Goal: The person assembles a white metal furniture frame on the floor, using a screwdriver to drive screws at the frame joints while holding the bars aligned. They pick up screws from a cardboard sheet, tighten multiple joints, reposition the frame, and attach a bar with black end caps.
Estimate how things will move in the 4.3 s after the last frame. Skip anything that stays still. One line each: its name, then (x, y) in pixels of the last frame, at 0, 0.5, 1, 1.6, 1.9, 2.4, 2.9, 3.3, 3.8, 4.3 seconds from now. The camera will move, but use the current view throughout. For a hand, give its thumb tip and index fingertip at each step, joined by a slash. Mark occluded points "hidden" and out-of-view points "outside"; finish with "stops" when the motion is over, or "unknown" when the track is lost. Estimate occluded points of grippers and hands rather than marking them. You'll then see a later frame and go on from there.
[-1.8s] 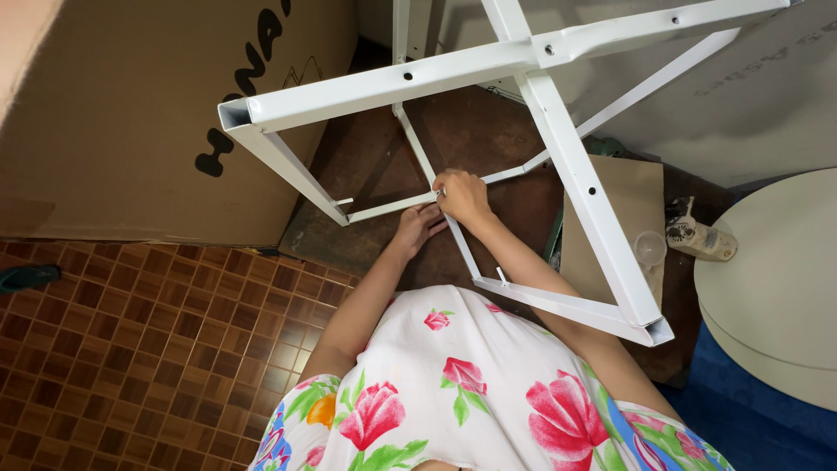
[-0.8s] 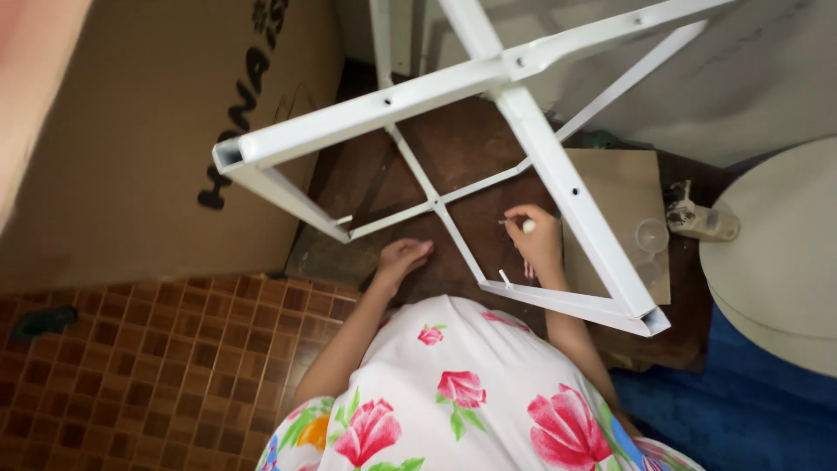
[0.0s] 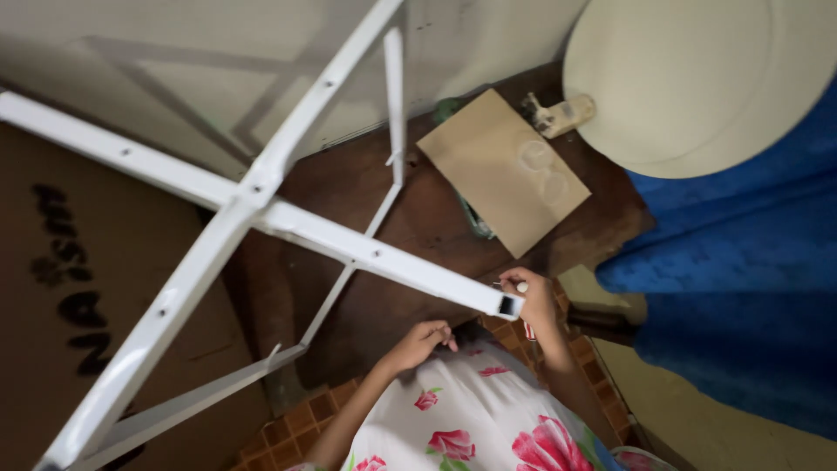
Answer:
red and white screwdriver: (526, 311) (646, 282) (664, 239) (671, 196) (605, 164) (607, 170) (640, 232) (584, 182) (564, 184) (550, 191)
small metal screw: (497, 284) (587, 259) (605, 251) hidden hidden hidden hidden hidden hidden hidden
left hand: (445, 330)/(447, 343) (545, 264)/(543, 263) (549, 177)/(549, 179) (558, 261)/(564, 239) (549, 297)/(557, 280) (529, 308)/(533, 290) (510, 322)/(512, 302) (477, 331)/(481, 321) (448, 338)/(446, 326) (327, 383)/(289, 419)
right hand: (506, 282)/(502, 275) (593, 256)/(593, 250) (610, 248)/(607, 242) (612, 208)/(613, 203) (570, 179)/(567, 179) (562, 177)/(568, 174) (596, 218)/(589, 211) (574, 177)/(590, 177) (561, 183)/(572, 198) (542, 205)/(547, 201)

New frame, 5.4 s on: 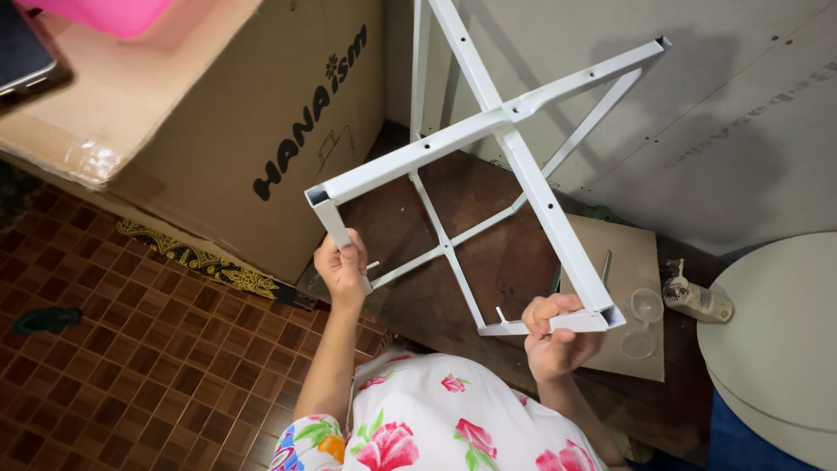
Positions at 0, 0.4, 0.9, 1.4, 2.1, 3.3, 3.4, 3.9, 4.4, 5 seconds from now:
white metal rectangular frame: (497, 119) (527, 131) (574, 158) (574, 120) (466, 42) outside outside (333, 3) stops
white metal rectangular frame with black end caps: (517, 150) (550, 160) (578, 189) (529, 189) (802, 309) (801, 242) (797, 245) (834, 210) (753, 165) (643, 236)
round black screw-in foot: hidden hidden (399, 20) (361, 36) (572, 45) (665, 11) (666, 16) hidden hidden outside
left hand: (348, 252)/(361, 251) (351, 242)/(365, 242) (348, 211)/(365, 216) (357, 212)/(371, 220) (310, 210)/(329, 215) (284, 194)/(288, 194) (291, 199)/(269, 194) (434, 245)/(417, 221) (463, 162)/(474, 154) (546, 90)/(565, 67)
right hand: (569, 339)/(563, 298) (640, 342)/(617, 296) (712, 362)/(676, 317) (699, 399)/(669, 341) (802, 449)/(795, 459) outside/(836, 460) outside/(829, 452) outside (698, 440)/(668, 422) (567, 390)/(560, 363)

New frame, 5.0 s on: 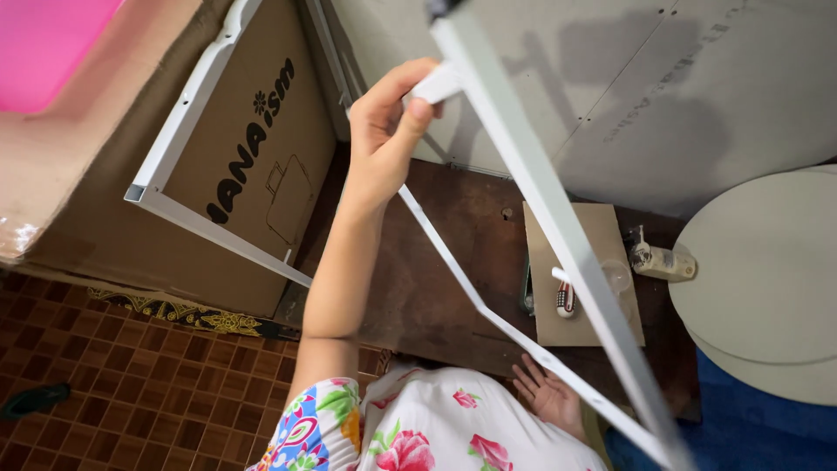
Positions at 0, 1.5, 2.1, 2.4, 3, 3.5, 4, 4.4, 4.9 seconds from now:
white metal rectangular frame with black end caps: (562, 229) (492, 201) (517, 229) (546, 239) (551, 177) (549, 162) (551, 159) (552, 166) (567, 127)
round black screw-in foot: (442, 7) (395, 50) (434, 64) hidden hidden hidden hidden hidden hidden
left hand: (433, 109)/(451, 81) (551, 329)/(589, 313) (439, 131)/(398, 88) (475, 118)/(461, 78) (498, 121)/(480, 119) (501, 116)/(482, 115) (500, 120)/(483, 110) (496, 123)/(480, 114) (483, 130)/(438, 84)
right hand: (548, 376)/(537, 350) (443, 110)/(441, 73) (425, 73)/(429, 63) (443, 78)/(471, 78) (511, 87)/(519, 83) (500, 77)/(514, 107) (516, 74)/(525, 106) (522, 92)/(532, 113) (530, 95)/(539, 101)

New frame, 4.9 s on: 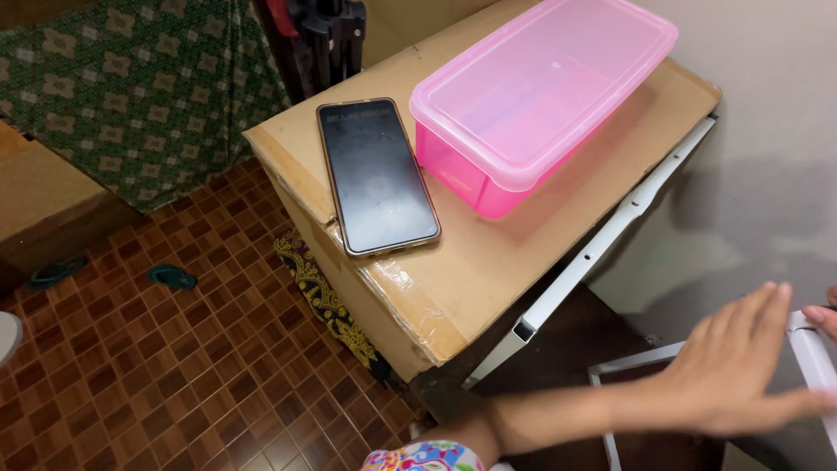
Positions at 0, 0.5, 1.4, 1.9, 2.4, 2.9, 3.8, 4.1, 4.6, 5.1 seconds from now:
white metal rectangular frame with black end caps: (817, 373) (802, 390) (765, 396) (768, 400) (773, 407) (772, 416) (763, 406) (762, 403) (766, 401) (769, 403)
round black screw-in foot: hidden hidden (770, 352) (782, 333) (775, 352) (781, 360) (776, 358) (775, 355) (781, 358) (786, 360)
left hand: (827, 404)/(774, 308) (654, 442)/(664, 409) (685, 423)/(680, 372) (751, 414)/(722, 332) (733, 411)/(729, 341) (663, 446)/(679, 370) (372, 220)/(383, 143) (367, 210)/(381, 139) (342, 216)/(376, 132) (348, 218)/(381, 137)
right hand: (789, 314)/(791, 322) (775, 334)/(784, 328) (754, 349)/(749, 327) (762, 346)/(760, 324) (768, 364)/(763, 340) (757, 366)/(768, 349) (746, 353)/(757, 339) stops

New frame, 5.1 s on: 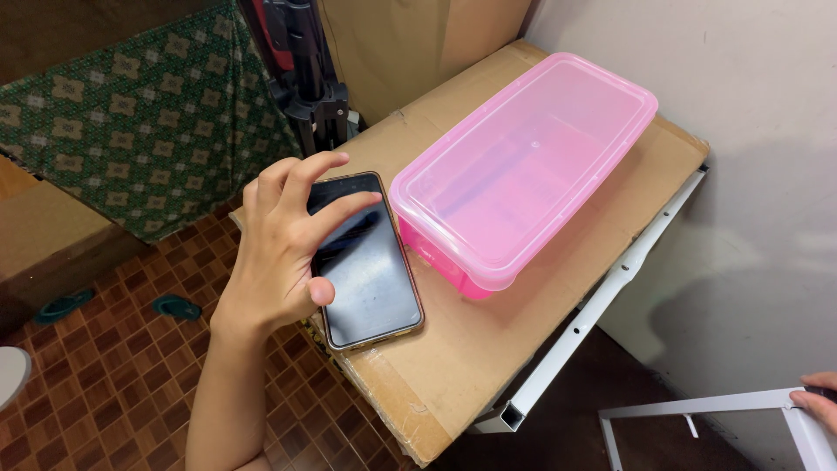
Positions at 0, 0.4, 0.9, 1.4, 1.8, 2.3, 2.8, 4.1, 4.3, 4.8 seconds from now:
white metal rectangular frame with black end caps: (807, 441) (805, 443) (806, 446) (815, 444) (836, 456) outside outside outside outside outside
round black screw-in foot: (820, 392) (818, 393) (819, 398) (827, 398) (813, 387) (790, 368) (759, 342) stops
left hand: (332, 296)/(371, 198) (321, 290)/(358, 180) (271, 275)/(360, 157) (274, 295)/(362, 159) outside/(474, 450) (791, 462)/(737, 344) (791, 409)/(755, 351) (788, 404)/(743, 346) (792, 403)/(741, 353) (796, 405)/(743, 352)
right hand: (773, 381)/(787, 366) (770, 382)/(785, 365) (765, 379)/(784, 362) (771, 388)/(754, 379) (788, 354)/(778, 333) (771, 351)/(753, 329) (760, 352)/(754, 338) (738, 334)/(760, 318) (753, 350)/(746, 330) (753, 352)/(746, 327)

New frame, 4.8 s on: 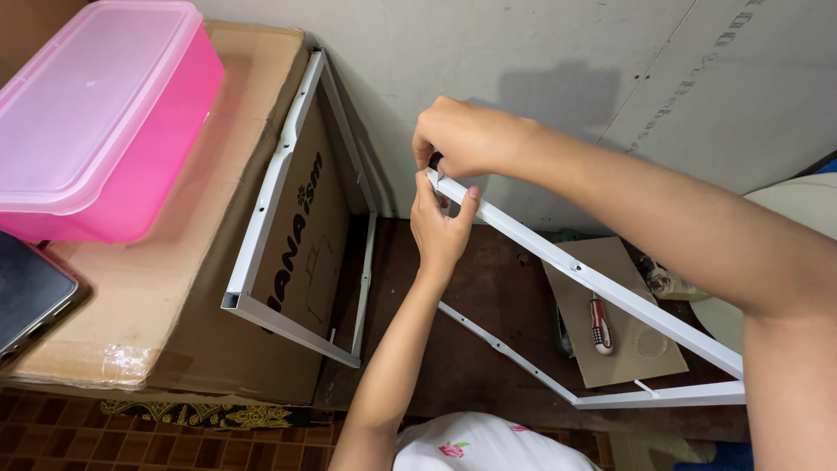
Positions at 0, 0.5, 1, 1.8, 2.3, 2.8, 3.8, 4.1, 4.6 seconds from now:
white metal rectangular frame with black end caps: (575, 268) (577, 267) (578, 265) (567, 276) (553, 281) (552, 283) (540, 295) (588, 277) (566, 298)
round black screw-in foot: (434, 161) (436, 155) hidden hidden hidden hidden hidden (652, 353) (627, 307)
left hand: (481, 186)/(444, 177) (480, 184)/(447, 178) (481, 185)/(446, 172) (468, 193)/(433, 165) (462, 192)/(422, 160) (460, 188)/(433, 176) (487, 211)/(489, 217) (676, 322)/(631, 301) (739, 413)/(710, 395)
right hand: (436, 172)/(425, 159) (430, 172)/(436, 157) (435, 164)/(450, 153) (425, 169)/(425, 160) (424, 150)/(431, 142) (435, 107)/(443, 109) (644, 390)/(639, 384) (653, 358)/(655, 354) (628, 305)/(626, 302)

